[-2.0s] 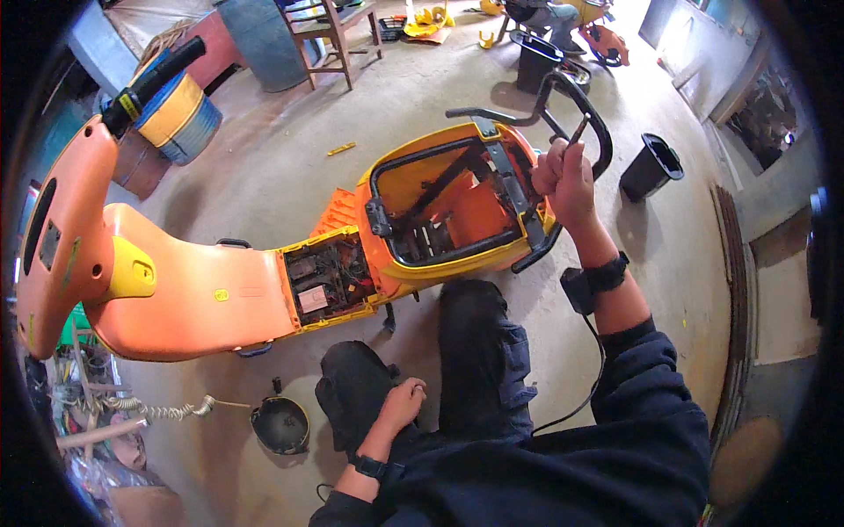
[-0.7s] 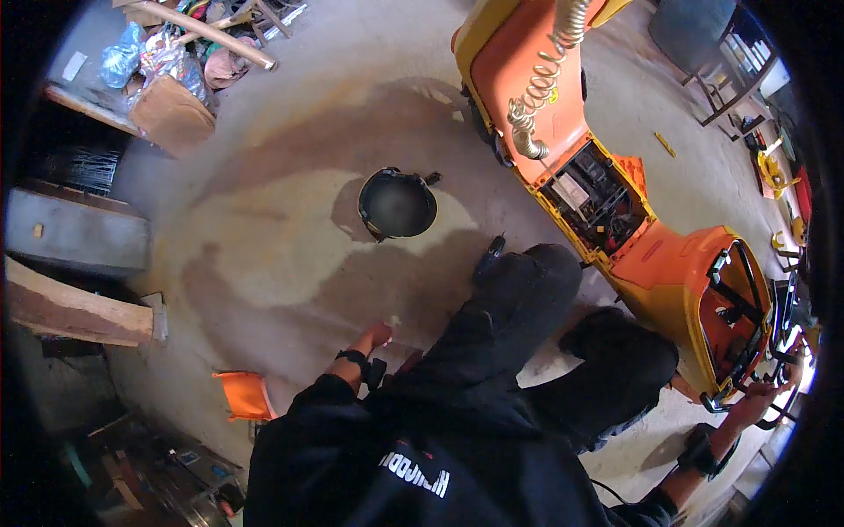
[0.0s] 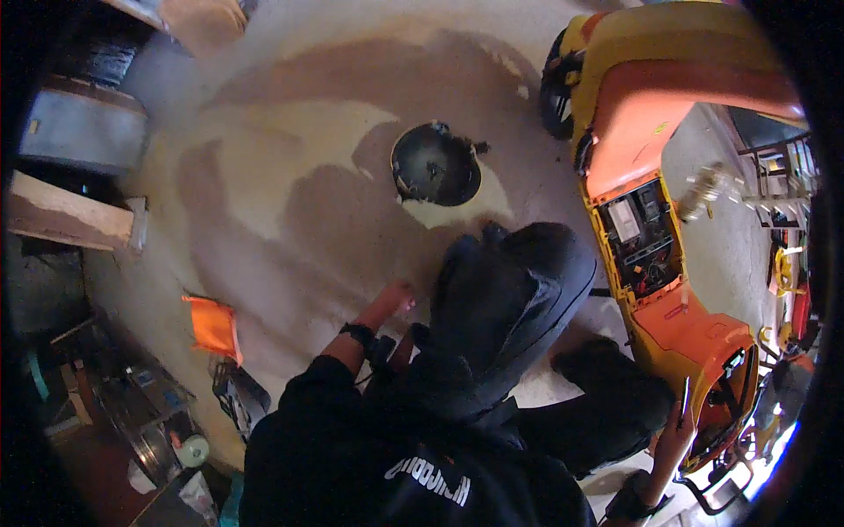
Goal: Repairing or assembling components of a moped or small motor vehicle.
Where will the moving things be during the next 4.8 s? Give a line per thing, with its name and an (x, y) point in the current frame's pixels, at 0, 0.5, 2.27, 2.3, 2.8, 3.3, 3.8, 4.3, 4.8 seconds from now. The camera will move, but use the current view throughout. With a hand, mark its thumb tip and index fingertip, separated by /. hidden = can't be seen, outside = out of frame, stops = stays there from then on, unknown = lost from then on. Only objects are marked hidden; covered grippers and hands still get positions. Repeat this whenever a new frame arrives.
long metal socket extension rod: (684, 402) (680, 389) (697, 371) (699, 369) (693, 404) (687, 401) (687, 418) (685, 419) (659, 398)
black helmet with yellow rim: (435, 166) (435, 166) (388, 203) (387, 204) (384, 207) (393, 195) stops
left hand: (412, 302)/(410, 301) (423, 237)/(425, 243) (401, 232)/(399, 227) (400, 234)/(398, 228) (404, 250)/(405, 255) (397, 226)/(385, 211) (396, 229)/(389, 220) (393, 224)/(387, 217) (373, 155)/(380, 161)
right hand: (681, 405)/(675, 413) (673, 391)/(671, 400) (692, 370)/(693, 375) (692, 368)/(694, 372) (686, 400)/(691, 404) (681, 398)/(686, 398) (684, 411)/(690, 411) (682, 409)/(688, 412) (662, 399)/(660, 405)

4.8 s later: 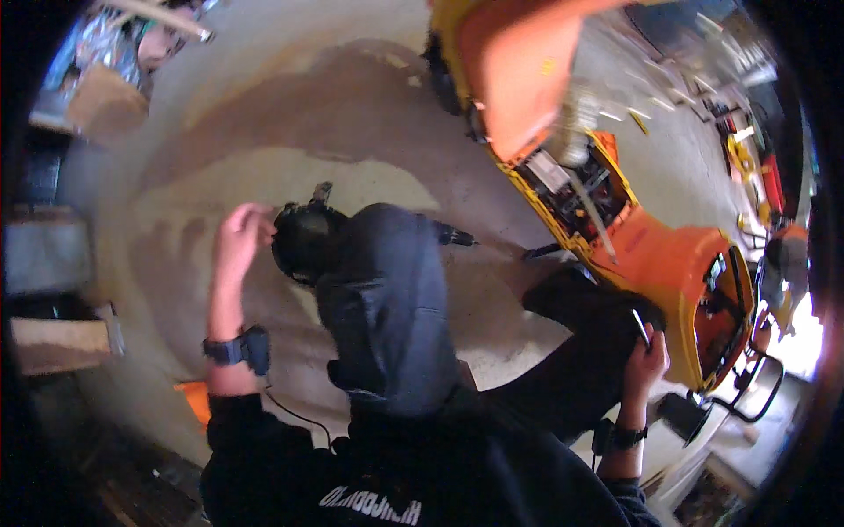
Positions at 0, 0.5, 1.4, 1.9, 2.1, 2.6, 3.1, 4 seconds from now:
long metal socket extension rod: (642, 331) (619, 332) (614, 372) (611, 372) (614, 372) (613, 391) stops
blue and black cordless drill: (452, 236) (452, 236) (401, 239) (424, 234) (431, 236) (466, 268) (458, 265) (453, 269)
small screwdriver bit: hidden (515, 254) (441, 248) (463, 234) (473, 251) (497, 294) (491, 287) hidden
left hand: (259, 211)/(269, 213) (476, 221)/(463, 218) (404, 259)/(400, 244) (428, 255)/(422, 243) (431, 258)/(427, 248) (466, 284)/(461, 268) (459, 281)/(453, 268) (456, 287)/(454, 277)
right hand: (646, 331)/(647, 337) (637, 324)/(636, 339) (636, 347)/(637, 359) (634, 350)/(634, 365) (635, 350)/(637, 367) (635, 371)/(634, 386) stops

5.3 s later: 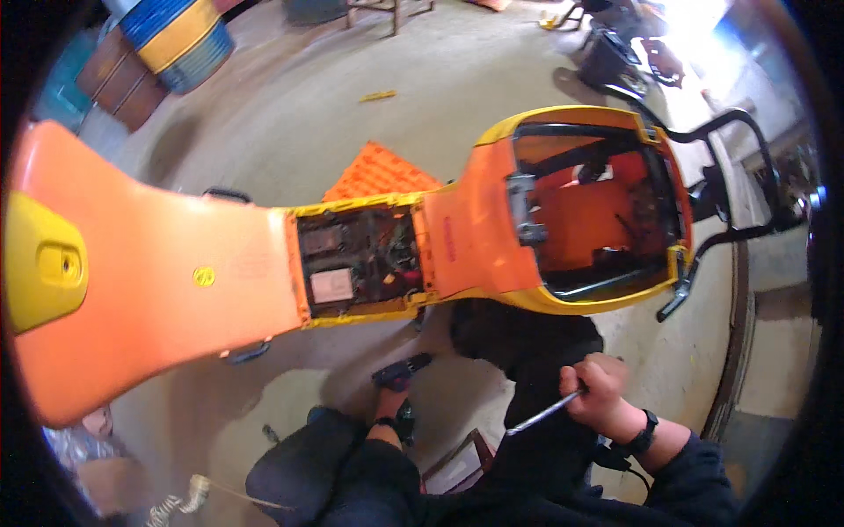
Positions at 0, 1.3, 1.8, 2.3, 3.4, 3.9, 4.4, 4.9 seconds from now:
long metal socket extension rod: (554, 407) (549, 366) (701, 332) (681, 306) (753, 358) (790, 368) (737, 409) (562, 465)
blue and black cordless drill: (397, 373) (427, 416) (439, 381) (421, 386) (427, 388) (420, 391) stops
left hand: (410, 390)/(404, 383) (425, 415)/(427, 412) (441, 397)/(431, 387) (425, 401)/(415, 393) (418, 393)/(410, 392) (382, 350)/(382, 351) (446, 473)/(453, 443) (499, 495)/(501, 488)
right hand: (566, 372)/(581, 384) (564, 380)/(567, 365) (699, 343)/(680, 345) (678, 322)/(658, 322) (711, 397)/(709, 361) (782, 379)/(789, 350) (732, 418)/(744, 407) (590, 469)/(560, 454)

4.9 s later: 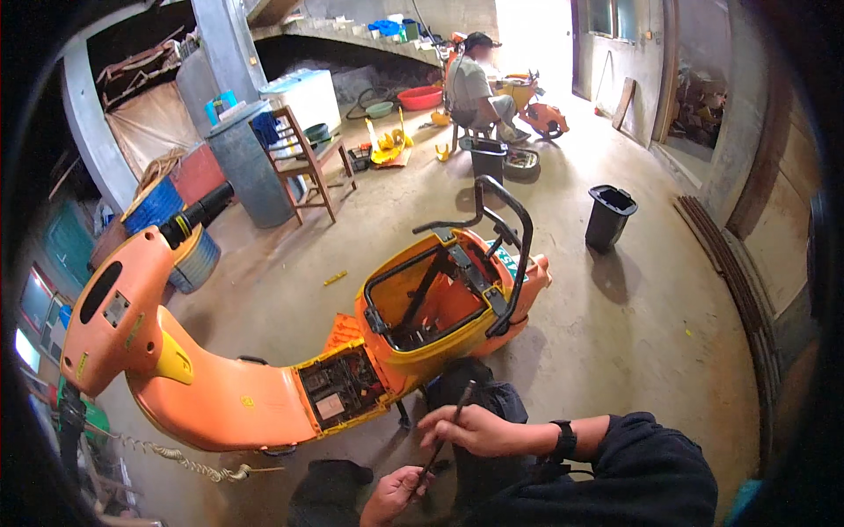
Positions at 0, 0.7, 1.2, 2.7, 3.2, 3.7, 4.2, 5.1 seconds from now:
long metal socket extension rod: (443, 441) (444, 420) (429, 413) (431, 430) (456, 426) (480, 440) (489, 445) hidden
blue and black cordless drill: (421, 477) (421, 477) (421, 477) (352, 457) (372, 475) (375, 487) (370, 489) (379, 477)
small screwdriver bit: hidden hidden (407, 444) (398, 401) (403, 419) (407, 436) (401, 474) (384, 445)
left hand: (417, 474)/(427, 476) (454, 465)/(457, 465) (418, 502)/(413, 502) (381, 475)/(370, 461) (406, 492)/(397, 480) (397, 514)/(396, 496) (394, 517)/(396, 506) (411, 490)/(395, 476)
right hand: (438, 428)/(423, 428) (428, 422)/(421, 436) (418, 419)/(419, 427) (414, 418)/(415, 433) (437, 423)/(423, 443) (491, 393)/(498, 387) (492, 454)/(497, 452) (439, 430)/(435, 430)

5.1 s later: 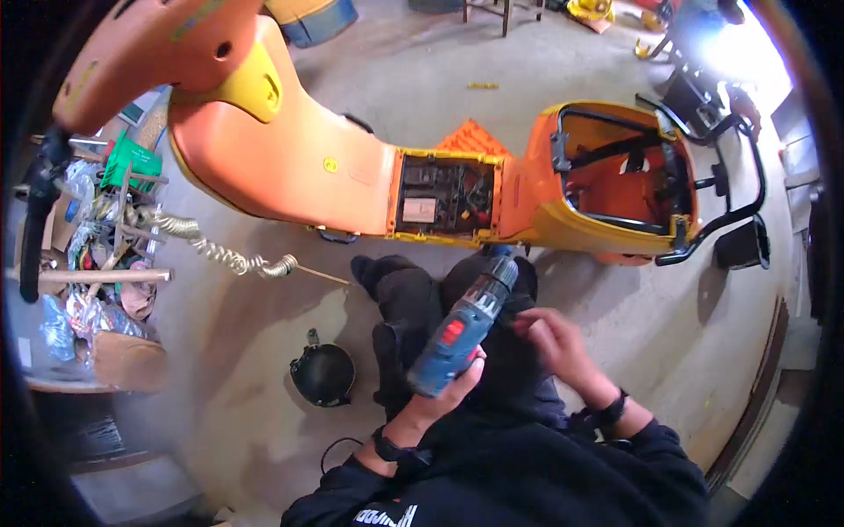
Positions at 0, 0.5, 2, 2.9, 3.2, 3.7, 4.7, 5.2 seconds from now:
blue and black cordless drill: (459, 336) (527, 352) (479, 403) (489, 400) (495, 400) (496, 399) (524, 324) (527, 320)
small screwdriver bit: (482, 297) (485, 272) (440, 318) (446, 316) hidden hidden hidden hidden
left hand: (481, 370)/(476, 345) (496, 396)/(475, 348) (450, 343)/(451, 346) (450, 338)/(452, 342) (438, 339)/(447, 348) (437, 349)/(451, 351) (417, 338)/(409, 335) (371, 352)/(365, 350)
right hand: (549, 319)/(540, 314) (539, 334)/(498, 339) (474, 421)/(471, 397) (481, 404)/(477, 403) (484, 392)/(477, 401) (486, 419)/(484, 411) (520, 372)/(512, 341) (522, 367)/(512, 339)

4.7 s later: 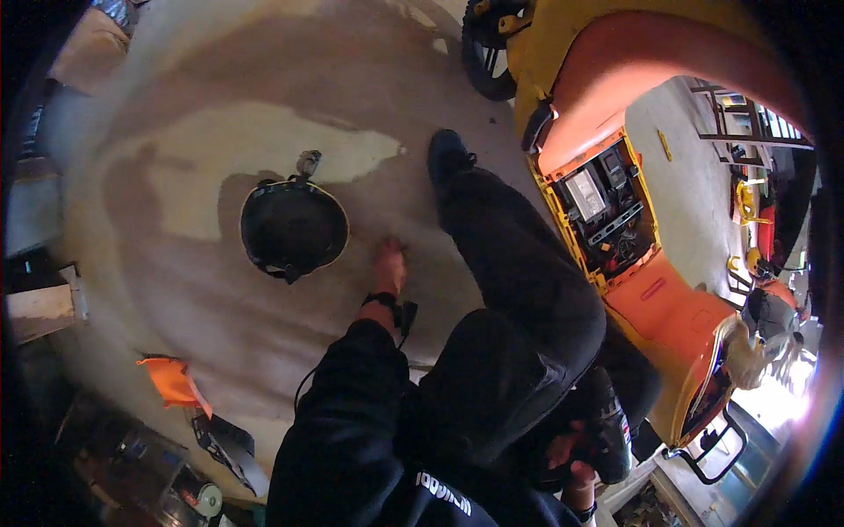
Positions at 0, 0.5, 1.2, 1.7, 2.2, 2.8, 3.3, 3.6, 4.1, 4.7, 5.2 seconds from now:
long metal socket extension rod: hidden hidden (572, 392) (501, 383) (467, 376) (521, 393) (680, 422) (651, 392) (663, 401) (654, 406) (653, 417)
blue and black cordless drill: (603, 424) (600, 417) (611, 445) (630, 428) (618, 432) (619, 421) (582, 454) (568, 445) (576, 459) (589, 459) (589, 463)
left hand: (400, 254)/(395, 244) (359, 246)/(352, 237) (301, 177)/(305, 178) (498, 354)/(497, 351) (465, 352)/(464, 349) (481, 331)/(473, 327) (618, 375)/(598, 403) (596, 357)/(579, 385) (614, 368)/(600, 397) (624, 369)/(610, 400) (629, 406)/(619, 428)
right hand: (580, 468)/(575, 422) (575, 458)/(569, 413) (583, 475)/(589, 431) (614, 462)/(610, 424) (620, 460)/(601, 432) (602, 451)/(600, 417) (561, 481)/(558, 456) (549, 465)/(551, 444) (553, 486)/(549, 460) (564, 486)/(563, 454) (559, 487)/(565, 455)

